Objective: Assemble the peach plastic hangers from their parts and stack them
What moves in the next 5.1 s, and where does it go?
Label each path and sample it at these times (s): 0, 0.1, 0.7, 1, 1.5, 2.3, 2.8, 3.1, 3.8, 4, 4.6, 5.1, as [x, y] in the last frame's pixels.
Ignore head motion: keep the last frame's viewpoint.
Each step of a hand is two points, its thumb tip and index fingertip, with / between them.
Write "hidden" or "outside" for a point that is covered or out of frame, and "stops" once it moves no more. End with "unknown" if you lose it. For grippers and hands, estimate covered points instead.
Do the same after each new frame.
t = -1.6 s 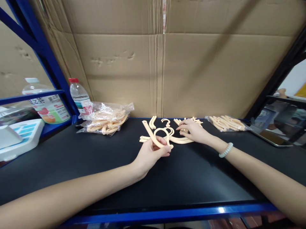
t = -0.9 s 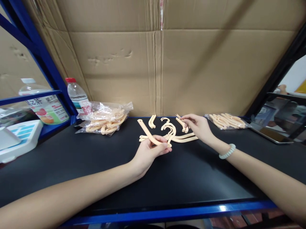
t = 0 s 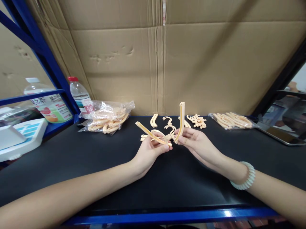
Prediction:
peach hanger arm with hook: [154, 137] [155, 137] [157, 137] [157, 137] [156, 137] [154, 133] [153, 132] [157, 145] stops
peach plastic hanger arm: [182, 125] [180, 125] [178, 130] [178, 131] [177, 131] [188, 133] [187, 135] [186, 145] [186, 143] stops
left hand: [172, 147]/[162, 139] [173, 149]/[163, 139] [175, 151]/[167, 144] [175, 152]/[166, 143] [174, 152]/[165, 143] [169, 141]/[161, 137] [147, 131]/[147, 128] [149, 143]/[149, 142] [150, 143]/[155, 139] [150, 142]/[154, 140] [147, 141]/[151, 139] [147, 141]/[151, 138]
right hand: [177, 138]/[175, 134] [176, 140]/[173, 134] [174, 146]/[171, 141] [174, 147]/[171, 143] [174, 148]/[173, 143] [178, 143]/[179, 138] [194, 135]/[195, 134] [194, 143]/[196, 141] [193, 141]/[190, 136] stops

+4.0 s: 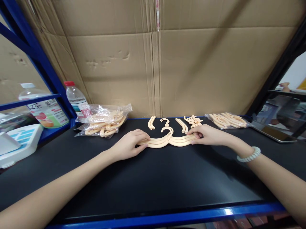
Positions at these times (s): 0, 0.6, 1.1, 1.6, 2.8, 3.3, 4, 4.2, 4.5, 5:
peach plastic hanger arm: [149, 123] [149, 123] [149, 123] [149, 123] [148, 122] [146, 121] [158, 139] [155, 138] [155, 140] [156, 141]
peach plastic hanger hook: [166, 122] [166, 122] [166, 122] [166, 122] [167, 117] [166, 118] [182, 120] [180, 120] [175, 123] [173, 126]
left hand: [148, 144]/[152, 143] [145, 144]/[148, 141] [145, 144]/[149, 140] [144, 140]/[148, 138] [148, 122]/[146, 120] [148, 121]/[146, 119] [162, 144]/[161, 142] [159, 142]/[158, 141] stops
right hand: [190, 143]/[188, 137] [190, 141]/[188, 138] [191, 143]/[188, 139] [191, 135]/[188, 134] [165, 117]/[169, 121] [163, 124]/[167, 125] [173, 131]/[173, 132] [173, 132]/[173, 135] [172, 134]/[172, 139] [171, 136]/[172, 141]

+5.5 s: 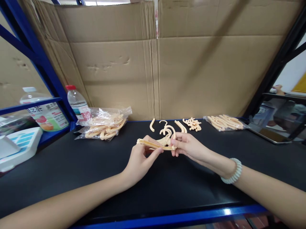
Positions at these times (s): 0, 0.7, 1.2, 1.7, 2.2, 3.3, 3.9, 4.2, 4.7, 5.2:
peach plastic hanger hook: [172, 130] [174, 131] [174, 132] [175, 128] [176, 126] [172, 132] [170, 139] [168, 133] [175, 126] [173, 129]
left hand: [162, 148]/[162, 149] [165, 150]/[164, 154] [165, 150]/[164, 154] [162, 147]/[160, 148] [161, 148]/[163, 152] [163, 151]/[164, 154] [162, 152]/[162, 155] [157, 146]/[156, 147] [156, 143]/[154, 145] [159, 147]/[159, 150]
right hand: [168, 141]/[173, 145] [170, 143]/[174, 145] [171, 143]/[175, 147] [169, 139]/[174, 143] [172, 136]/[175, 143] [168, 140]/[174, 144] [166, 145]/[175, 149] [167, 141]/[173, 147] [170, 139]/[173, 143] [168, 142]/[175, 145]

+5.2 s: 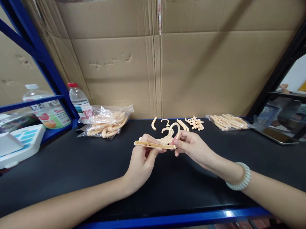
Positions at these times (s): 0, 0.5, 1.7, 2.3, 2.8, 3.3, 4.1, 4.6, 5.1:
peach plastic hanger arm: [154, 146] [154, 142] [151, 142] [148, 141] [148, 141] [149, 142] [149, 142] [147, 142] [150, 144]
peach plastic hanger hook: [177, 127] [178, 128] [175, 132] [170, 132] [167, 131] [166, 133] [166, 133] [169, 128] [169, 124]
peach plastic hanger arm: [182, 125] [182, 125] [182, 125] [181, 122] [172, 124] [175, 129] [176, 129] [177, 129] [184, 142]
left hand: [162, 146]/[161, 149] [162, 144]/[159, 142] [169, 151]/[159, 145] [168, 148]/[159, 144] [168, 149]/[157, 144] [170, 151]/[157, 145] [170, 151]/[158, 146] [167, 147]/[155, 145] [147, 140]/[143, 140]
right hand: [171, 141]/[178, 144] [170, 140]/[177, 144] [184, 133]/[181, 133] [185, 121]/[181, 120] [176, 138]/[173, 130] [171, 144]/[170, 141] [172, 146]/[169, 141] [169, 146]/[172, 143] [193, 142]/[194, 138]

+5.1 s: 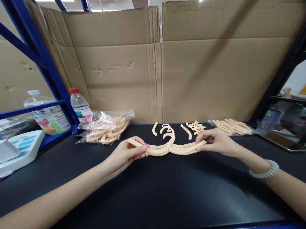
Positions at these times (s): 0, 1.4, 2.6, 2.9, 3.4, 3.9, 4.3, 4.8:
peach plastic hanger arm: [151, 151] [157, 158] [158, 158] [157, 158] [155, 159] [155, 159] [155, 159] hidden
peach plastic hanger hook: [171, 130] [172, 137] [172, 136] [171, 136] [171, 137] [171, 137] [171, 137] hidden
peach plastic hanger arm: [154, 128] [154, 128] [154, 128] [154, 128] [154, 128] [157, 130] [154, 124] [153, 152]
peach plastic hanger hook: [168, 127] [168, 127] [168, 127] [168, 127] [168, 127] [165, 126] [176, 120] [182, 136]
left hand: [149, 148]/[144, 148] [146, 155]/[145, 158] [145, 155]/[148, 158] [145, 155]/[147, 157] [154, 136]/[151, 136] [161, 131]/[158, 128] [153, 131]/[153, 129] [164, 155]/[157, 154]
right hand: [197, 150]/[197, 146] [199, 151]/[198, 150] [198, 151]/[199, 150] [198, 147]/[198, 148] [177, 129]/[178, 130] [164, 127]/[168, 129] [175, 125]/[180, 126] [176, 152]/[176, 151]

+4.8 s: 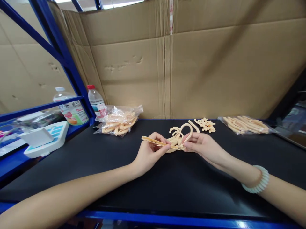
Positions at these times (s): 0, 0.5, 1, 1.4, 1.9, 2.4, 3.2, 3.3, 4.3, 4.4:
peach plastic hanger arm: [160, 143] [162, 146] [163, 150] [162, 147] [163, 144] [160, 140] [158, 140] [158, 140] [158, 146] [158, 145]
peach plastic hanger hook: [189, 129] [184, 130] [187, 131] [188, 132] [179, 135] [172, 133] [173, 130] [174, 130] [175, 144] [175, 144]
peach plastic hanger arm: [195, 127] [195, 127] [195, 127] [195, 127] [195, 127] [195, 125] [177, 127] [179, 127] [185, 135] [185, 134]
left hand: [171, 146]/[164, 145] [172, 149]/[166, 148] [175, 153]/[168, 153] [175, 150]/[168, 150] [179, 153]/[171, 147] [176, 148]/[170, 146] [177, 150]/[172, 147] [177, 150]/[173, 147] [180, 161]/[178, 156] [180, 160]/[178, 156]
right hand: [182, 144]/[183, 143] [183, 143]/[181, 146] [180, 144]/[185, 147] [180, 146]/[184, 148] [179, 147]/[177, 147] [199, 131]/[197, 134] [190, 133]/[187, 133] [188, 137]/[188, 133] [182, 149]/[179, 148] [182, 150]/[179, 148]

